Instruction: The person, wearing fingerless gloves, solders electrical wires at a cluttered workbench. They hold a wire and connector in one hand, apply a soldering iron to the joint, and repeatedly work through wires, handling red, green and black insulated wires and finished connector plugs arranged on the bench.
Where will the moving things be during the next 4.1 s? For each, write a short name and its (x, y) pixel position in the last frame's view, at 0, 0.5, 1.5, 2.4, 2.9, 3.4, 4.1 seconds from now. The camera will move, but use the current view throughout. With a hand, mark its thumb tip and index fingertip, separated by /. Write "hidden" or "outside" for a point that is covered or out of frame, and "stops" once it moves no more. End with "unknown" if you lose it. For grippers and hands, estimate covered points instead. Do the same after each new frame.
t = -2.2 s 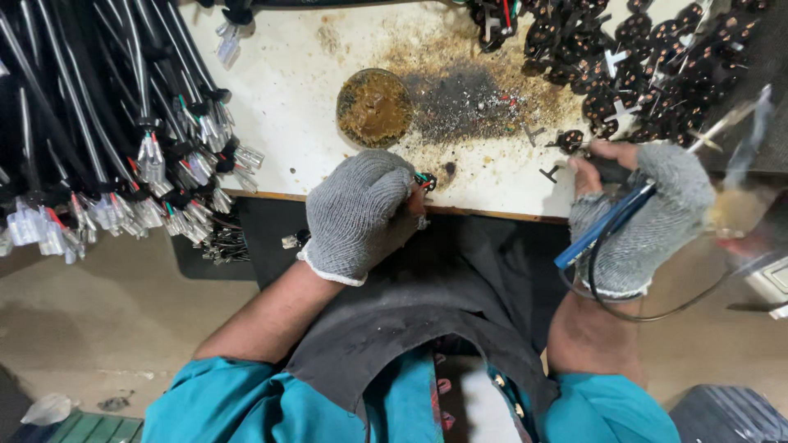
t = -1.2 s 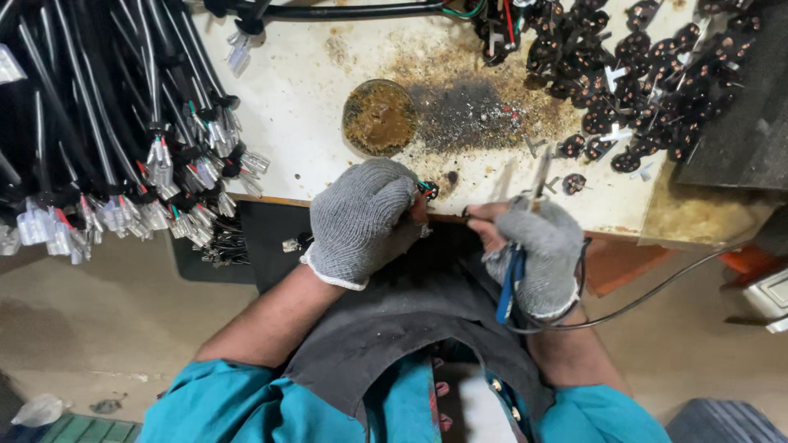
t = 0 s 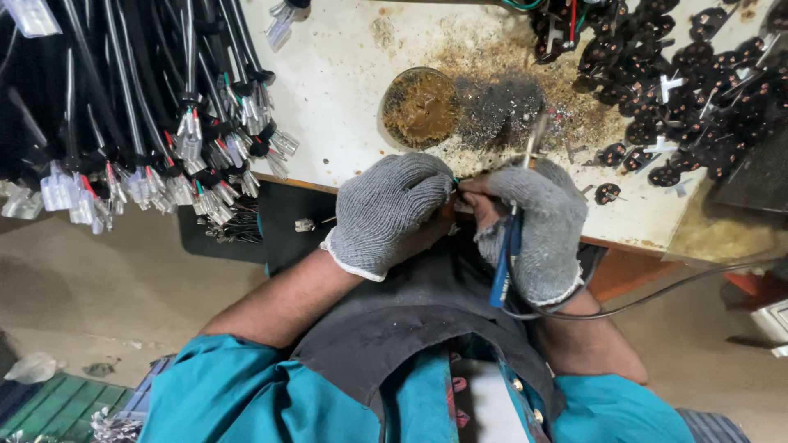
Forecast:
blue-handled soldering iron: (515, 219) (528, 206) (548, 231) (537, 211) (515, 224) (520, 224) (546, 253)
black cable with red and green wires: hidden hidden hidden hidden hidden outside (452, 238)
round black connector with metal tab: (496, 164) (491, 166) (489, 170) (488, 166) (469, 172) (470, 179) (477, 174)
left hand: (447, 208)/(447, 186) (446, 206)/(448, 185) (446, 203)/(435, 197) unknown
right hand: (484, 192)/(481, 182) (491, 189)/(499, 172) (475, 212)/(497, 175) (521, 176)/(507, 168) (469, 185)/(486, 174) (470, 190)/(492, 176) (446, 240)/(434, 241)

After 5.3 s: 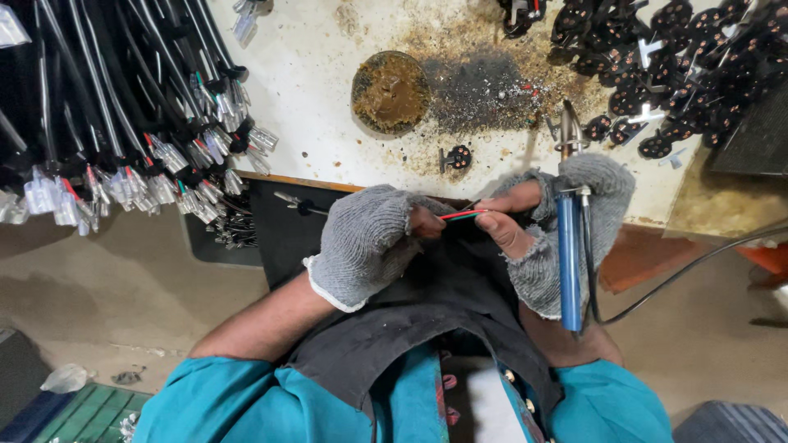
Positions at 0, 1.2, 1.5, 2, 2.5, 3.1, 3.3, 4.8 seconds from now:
blue-handled soldering iron: (569, 209) (550, 205) (544, 215) (524, 203) (496, 215) (510, 256) stops
black cable with red and green wires: (441, 218) (418, 207) (422, 222) (323, 137) (353, 204) (411, 197) (413, 198) (425, 195)
round black connector with metal tab: (458, 156) (458, 156) (458, 156) (458, 156) (444, 178) stops
left hand: (415, 246)/(428, 228) (440, 223)/(436, 206) (442, 238)/(431, 217) (363, 136)/(342, 139) (400, 196)/(382, 189) (424, 214)/(424, 191) (424, 216)/(422, 190) (432, 205)/(427, 177)
right hand: (481, 215)/(492, 211) (470, 212)/(482, 204) (467, 220)/(487, 207) (475, 170)/(490, 166) (441, 191)/(462, 188) (478, 260)/(489, 228) (475, 251)/(486, 239) (483, 250)/(487, 229)

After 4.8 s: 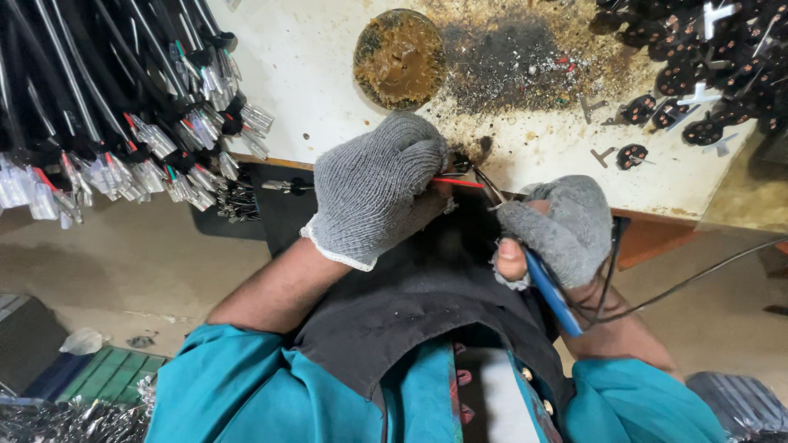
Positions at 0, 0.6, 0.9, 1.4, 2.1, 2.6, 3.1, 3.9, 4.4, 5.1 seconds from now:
blue-handled soldering iron: (524, 246) (509, 251) (507, 255) (522, 248) (561, 179) (569, 196) (580, 163) (562, 206) (560, 220) (628, 190)
black cable with red and green wires: (437, 180) (439, 181) (439, 182) (441, 181) (441, 182) (441, 182) (442, 184) (446, 199) (439, 218) (291, 123)
round black connector with metal tab: (458, 161) (458, 161) (458, 161) (458, 161) (458, 161) (459, 163) (472, 165) (478, 176) (469, 197) (298, 43)
left hand: (445, 191)/(440, 160) (447, 191)/(445, 159) (449, 195)/(443, 158) (452, 203)/(443, 162) (453, 207)/(449, 155) (448, 194)/(442, 158) (446, 205)/(433, 146) (437, 219)/(430, 203) (454, 236)/(442, 222) (330, 116)/(310, 119)
right hand: (496, 236)/(501, 214) (484, 246)/(489, 227) (484, 239)/(500, 234) (497, 250)/(507, 230) (495, 181)/(547, 142) (489, 195)/(527, 173) (489, 181)/(517, 159) (482, 196)/(549, 187) (471, 218)/(490, 203) (536, 166)/(563, 172)

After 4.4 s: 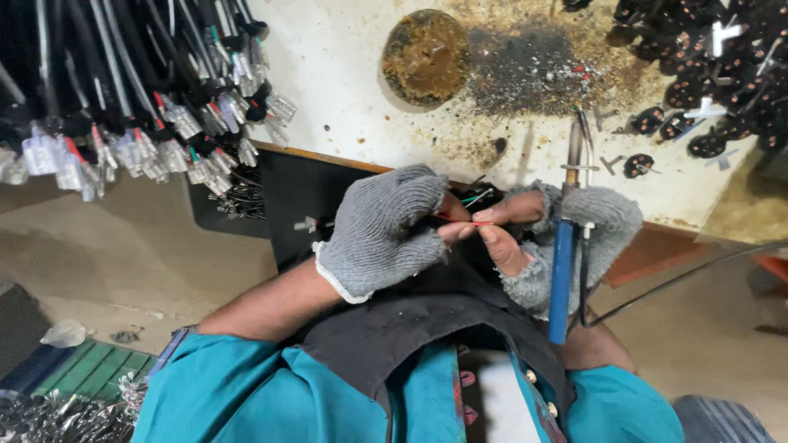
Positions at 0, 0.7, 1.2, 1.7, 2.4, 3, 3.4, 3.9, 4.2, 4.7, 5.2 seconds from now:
blue-handled soldering iron: (566, 226) (634, 199) (610, 206) (557, 237) (517, 216) (525, 220) (522, 207) (522, 201) (521, 200) (539, 235) (522, 248)
black cable with red and green wires: (448, 218) (315, 114) (340, 110) (434, 214) (416, 187) (442, 248) (439, 173) (448, 169) (452, 165) stops
round black connector with metal tab: (484, 196) (334, 38) (367, 44) (491, 201) (483, 200) (478, 199) (463, 158) stops
left hand: (465, 234)/(452, 221) (353, 110)/(334, 112) (373, 119)/(356, 120) (465, 227)/(446, 222) (438, 210)/(417, 193) (451, 258)/(435, 241) (441, 197)/(436, 170) (449, 189)/(445, 156) (455, 173)/(447, 158) (456, 173)/(447, 162) (453, 196)/(451, 164)
right hand: (479, 221)/(498, 207) (546, 173)/(572, 179) (528, 177)/(587, 173) (493, 216)/(501, 186) (494, 172)/(520, 140) (485, 203)/(483, 184) (479, 179)/(487, 168) (466, 182)/(484, 165) (469, 178)/(485, 155) (489, 247)/(520, 194) (483, 243)/(500, 220)

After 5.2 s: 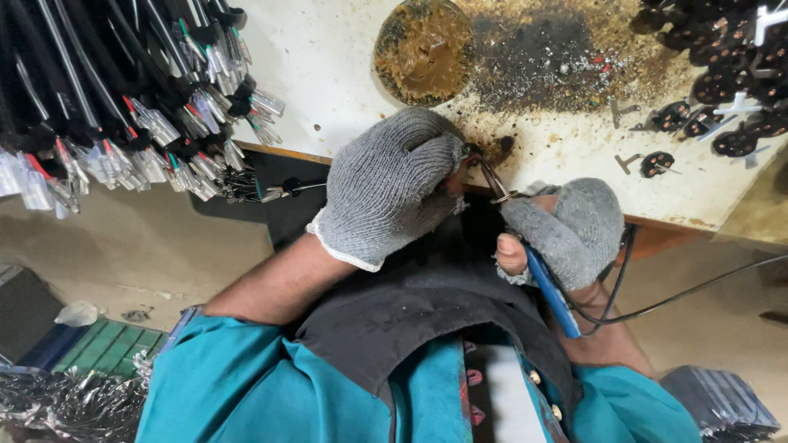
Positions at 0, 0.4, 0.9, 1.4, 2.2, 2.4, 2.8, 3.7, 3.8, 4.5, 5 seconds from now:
blue-handled soldering iron: (527, 244) (513, 245) (530, 248) (510, 247) (564, 251) (732, 228) (640, 226) (582, 158) (576, 157) (553, 195) (530, 212)
round black connector with metal tab: (656, 164) (656, 164) (656, 164) (656, 164) (656, 164) (656, 164) (561, 156) (535, 110) (534, 114) (514, 128) (515, 127)
left hand: (455, 191)/(454, 159) (458, 188)/(455, 158) (460, 174)/(461, 148) (458, 184)/(459, 156) (459, 182)/(455, 155) (460, 178)/(454, 155) (457, 191)/(451, 157) (457, 172)/(448, 164) (456, 170)/(449, 161) (455, 176)/(452, 158) (429, 192)/(441, 166)
right hand: (487, 239)/(505, 214) (489, 239)/(495, 231) (499, 241)/(510, 218) (490, 236)/(505, 244) (525, 220)/(532, 226) (683, 190)/(689, 194) (567, 174)/(573, 157) (540, 141)/(544, 131) (550, 137)/(552, 127) (508, 158)/(516, 137) (487, 178)/(476, 153)

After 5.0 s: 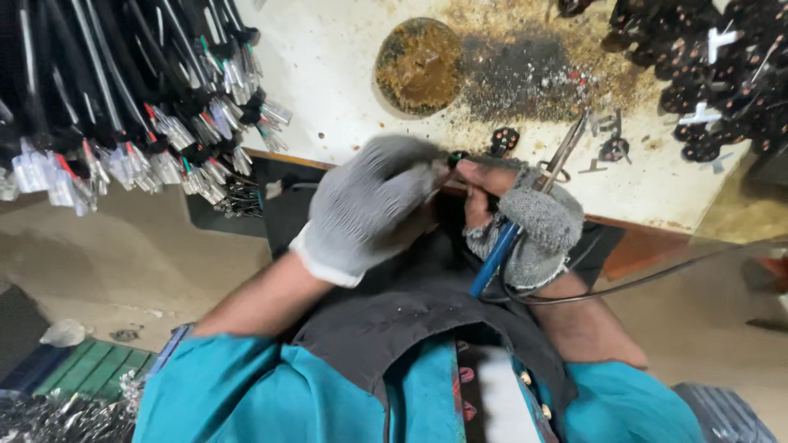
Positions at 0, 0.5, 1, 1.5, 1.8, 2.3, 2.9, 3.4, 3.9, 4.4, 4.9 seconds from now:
blue-handled soldering iron: (520, 219) (566, 221) (521, 195) (527, 195) (569, 218) (547, 228) (560, 235) (570, 220) (566, 212) (543, 241) (540, 196)
black cable with red and green wires: hidden hidden hidden (136, 7) (338, 141) (444, 228) (434, 232) (446, 207) (439, 217) (420, 227) (341, 105)
round black connector with metal tab: (504, 140) (504, 140) (488, 139) (480, 141) (484, 145) stops
left hand: (425, 200)/(436, 175) (345, 116)/(342, 85) (320, 117)/(321, 84) (160, 63)/(89, 3) (306, 270)/(322, 191) (438, 264)/(451, 205) (452, 261)/(450, 230) (456, 221)/(451, 212) (466, 230)/(455, 213) (435, 214)/(421, 209) (375, 106)/(351, 112)
right hand: (479, 188)/(468, 165) (520, 171)/(526, 157) (495, 151)/(491, 140) (475, 151)/(495, 134) (486, 192)/(522, 151) (479, 237)/(486, 220) (485, 239)/(487, 231) (477, 230)/(490, 205) (476, 213)/(486, 202) (471, 213)/(484, 207) (486, 173)/(501, 150)

